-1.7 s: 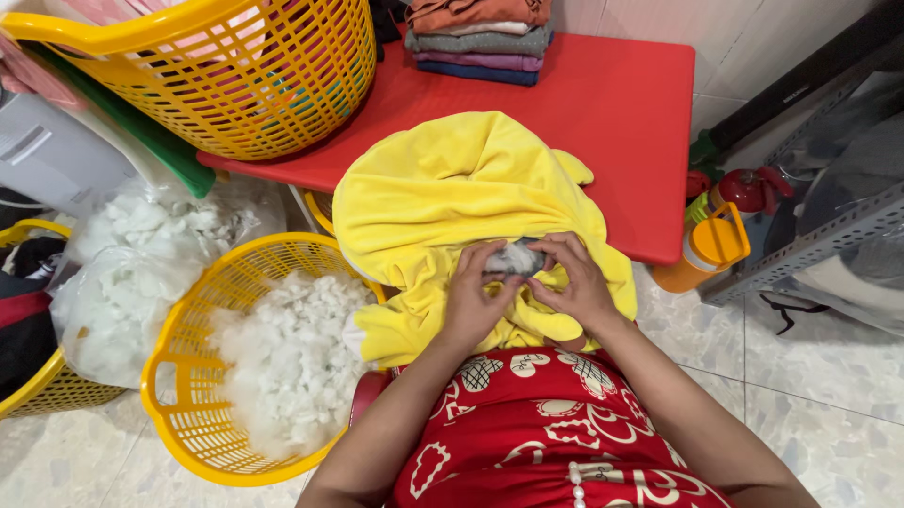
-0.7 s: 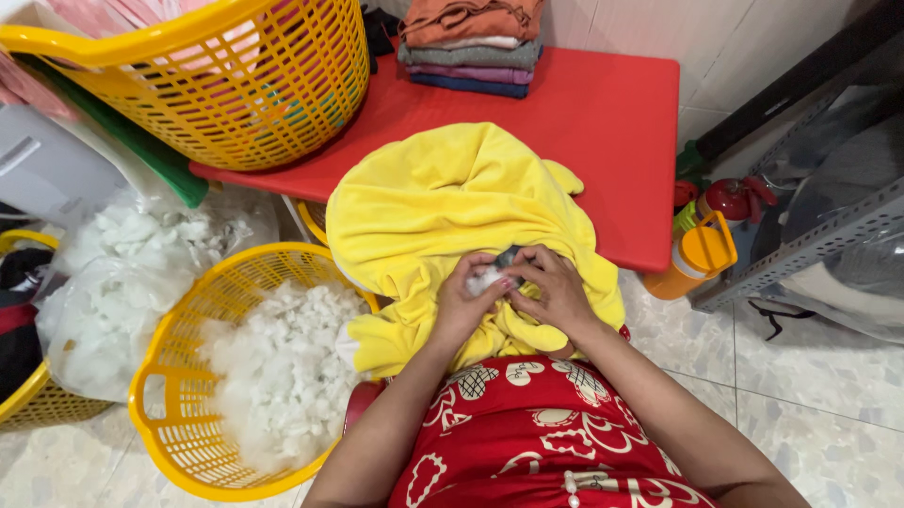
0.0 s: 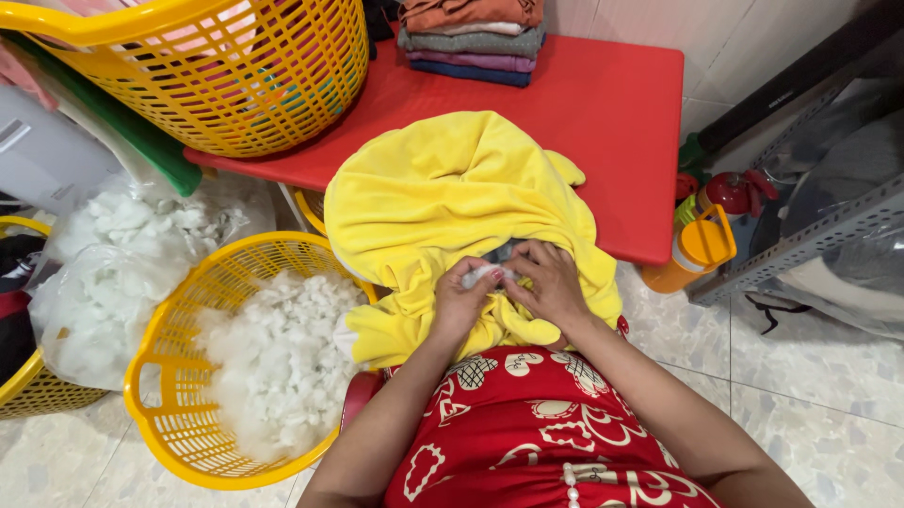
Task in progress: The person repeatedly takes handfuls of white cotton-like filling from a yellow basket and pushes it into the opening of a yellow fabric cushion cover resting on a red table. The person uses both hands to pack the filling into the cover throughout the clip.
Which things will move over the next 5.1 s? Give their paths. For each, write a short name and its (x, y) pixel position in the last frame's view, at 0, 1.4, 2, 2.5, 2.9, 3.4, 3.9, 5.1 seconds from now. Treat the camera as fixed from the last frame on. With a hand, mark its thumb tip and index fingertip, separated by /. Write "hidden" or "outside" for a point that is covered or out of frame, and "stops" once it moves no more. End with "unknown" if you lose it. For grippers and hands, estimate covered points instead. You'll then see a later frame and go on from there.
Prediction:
tuft of white filling: (479, 275) (297, 327) hidden hidden hidden hidden hidden hidden
left hand: (498, 273)/(495, 271) (301, 311)/(295, 311) (270, 322)/(270, 320) (499, 285)/(501, 267) (490, 286)/(492, 269) (493, 287)/(489, 263) (506, 274)/(497, 249) (489, 268)/(494, 261)
right hand: (504, 284)/(508, 269) (524, 287)/(517, 279) (527, 280)/(521, 271) (515, 267)/(515, 234) (512, 247)/(514, 233) (525, 287)/(518, 272) (531, 277)/(524, 247) (532, 268)/(525, 249)

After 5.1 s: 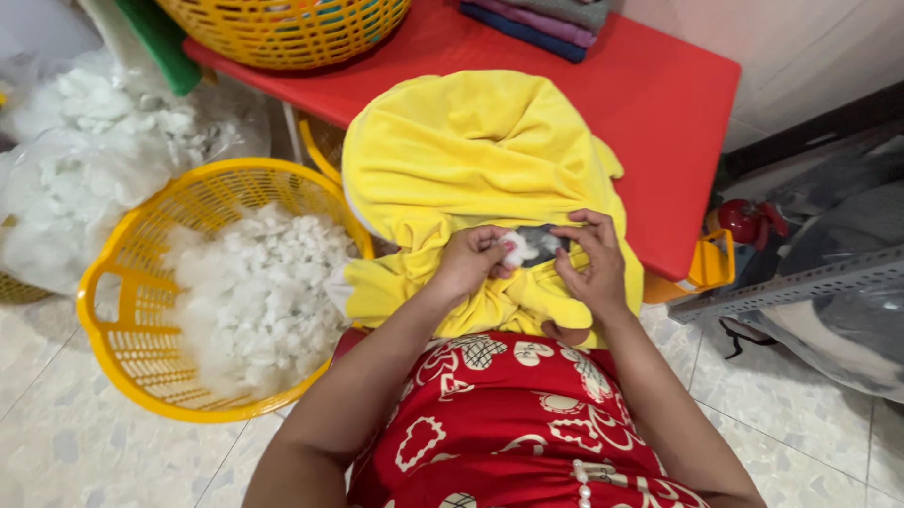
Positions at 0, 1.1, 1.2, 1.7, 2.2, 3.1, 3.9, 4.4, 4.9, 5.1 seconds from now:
yellow plush cushion cover: (489, 200) (496, 213) (483, 218) (482, 209) stops
left hand: (510, 244)/(515, 238) (275, 273)/(269, 265) (302, 255)/(303, 245) (501, 247)/(476, 211) (492, 220)/(492, 212) (501, 234)/(501, 221) (496, 247)/(502, 216) (503, 246)/(504, 237) stops
right hand: (559, 254)/(557, 234) (557, 260)/(548, 243) (541, 268)/(538, 238) (519, 251)/(515, 214) (510, 222)/(506, 204) (525, 243)/(533, 237) (523, 246)/(523, 220) (523, 263)/(533, 230) (530, 254)/(535, 249) (552, 256)/(550, 258)

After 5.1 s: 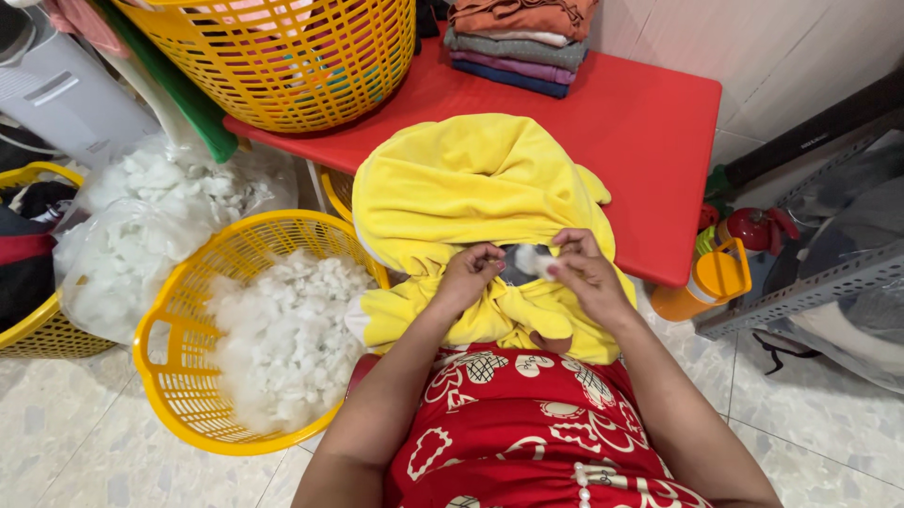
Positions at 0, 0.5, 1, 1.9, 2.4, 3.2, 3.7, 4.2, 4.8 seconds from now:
tuft of white filling: (535, 262) (564, 257) (557, 258) (554, 257) (555, 257) (554, 260) (541, 262) (530, 256) (552, 261)
left hand: (505, 267)/(505, 258) (517, 273)/(503, 255) (519, 245)/(504, 228) (522, 280)/(523, 272) (531, 268)/(514, 241) (531, 253)/(517, 223) (522, 279)/(520, 268) (517, 274)/(516, 261) (515, 271)/(518, 253)
right hand: (552, 271)/(551, 273) (565, 261)/(561, 264) (556, 265)/(556, 267) (555, 266)/(559, 268) (554, 265)/(556, 267) (553, 268)/(555, 268) (553, 269)/(558, 269) (542, 269)/(544, 248) (561, 271)/(553, 259)

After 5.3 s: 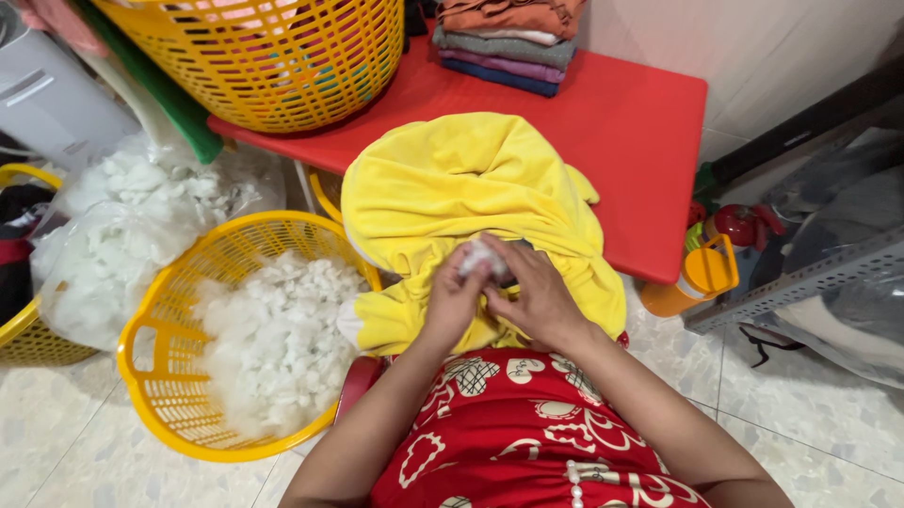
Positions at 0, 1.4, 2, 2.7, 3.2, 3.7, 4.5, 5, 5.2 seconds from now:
wad of white filling: hidden hidden hidden (510, 262) (501, 268) (497, 262) (506, 277) (497, 266) (460, 268)
left hand: (487, 264)/(487, 242) (506, 272)/(503, 247) (503, 264)/(493, 239) (497, 278)/(497, 262) (500, 277)/(498, 262) (497, 275)/(495, 253) (496, 275)/(494, 245) (492, 278)/(495, 258) (462, 265)/(463, 249)
right hand: (490, 293)/(489, 239) (526, 272)/(524, 235) (524, 274)/(519, 243) (527, 279)/(526, 238) (512, 278)/(507, 255) (504, 273)/(508, 257) (523, 300)/(520, 289) (504, 291)/(502, 274) (507, 278)/(501, 255)

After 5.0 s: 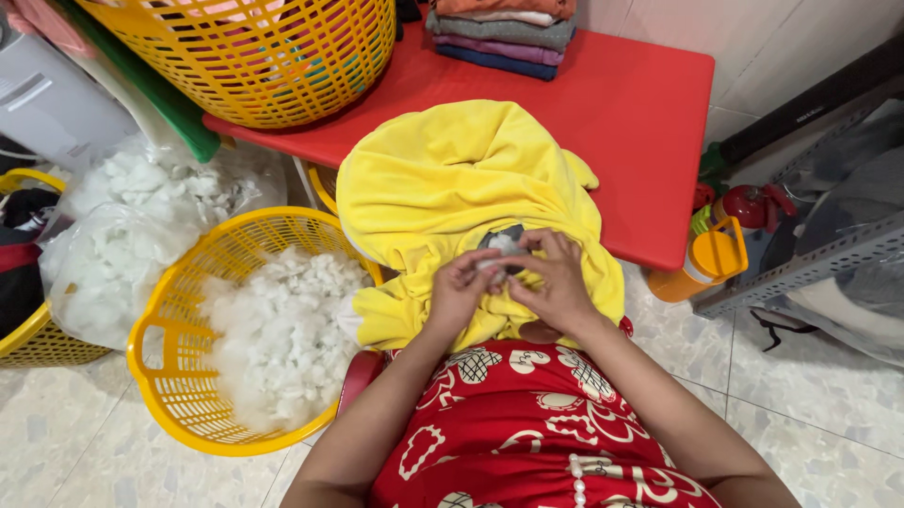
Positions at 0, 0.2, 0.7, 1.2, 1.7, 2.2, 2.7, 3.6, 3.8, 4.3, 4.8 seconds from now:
wad of white filling: (497, 257) (460, 258) (473, 268) (497, 282) (484, 277) (484, 276) (488, 272) (493, 275) stops
left hand: (493, 269)/(495, 248) (463, 255)/(464, 240) (476, 258)/(481, 246) (503, 291)/(512, 266) (484, 276)/(494, 266) (483, 272)/(491, 265) (488, 281)/(499, 271) stops
right hand: (505, 282)/(503, 265) (507, 268)/(501, 245) (508, 265)/(510, 257) (509, 296)/(507, 283) (503, 281)/(497, 261) (501, 273)/(499, 263) (495, 293)/(493, 279) (507, 273)/(509, 261) (502, 296)/(503, 284) (513, 271)/(502, 255) (498, 256)/(497, 246)

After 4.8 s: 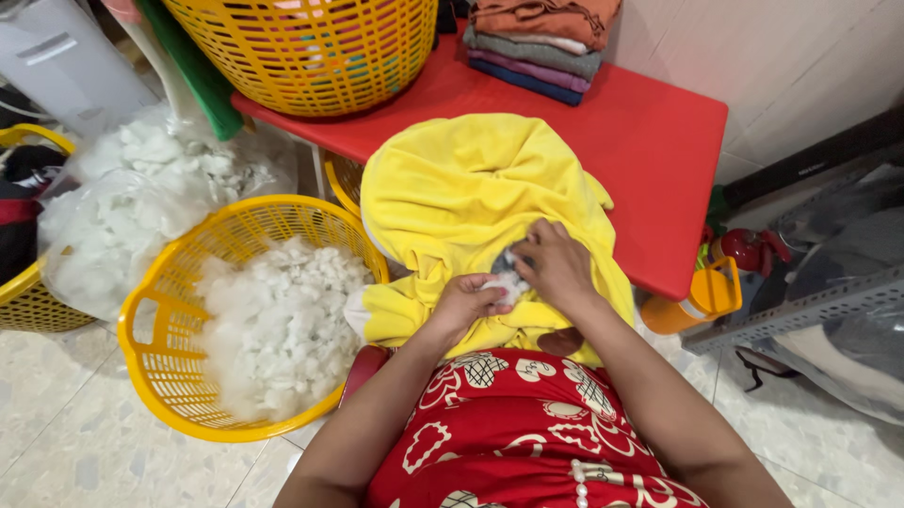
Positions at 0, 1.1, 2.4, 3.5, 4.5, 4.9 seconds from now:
wad of white filling: (506, 288) (505, 286) (504, 286) (360, 222) hidden hidden
left hand: (500, 290)/(506, 281) (498, 289)/(503, 278) (500, 290)/(506, 282) (361, 231)/(360, 220) (527, 276)/(526, 261) (517, 248)/(512, 217)
right hand: (516, 265)/(516, 255) (526, 261)/(520, 240) (537, 280)/(537, 269) (540, 292)/(530, 276) (542, 275)/(550, 252) (550, 238)/(547, 222)

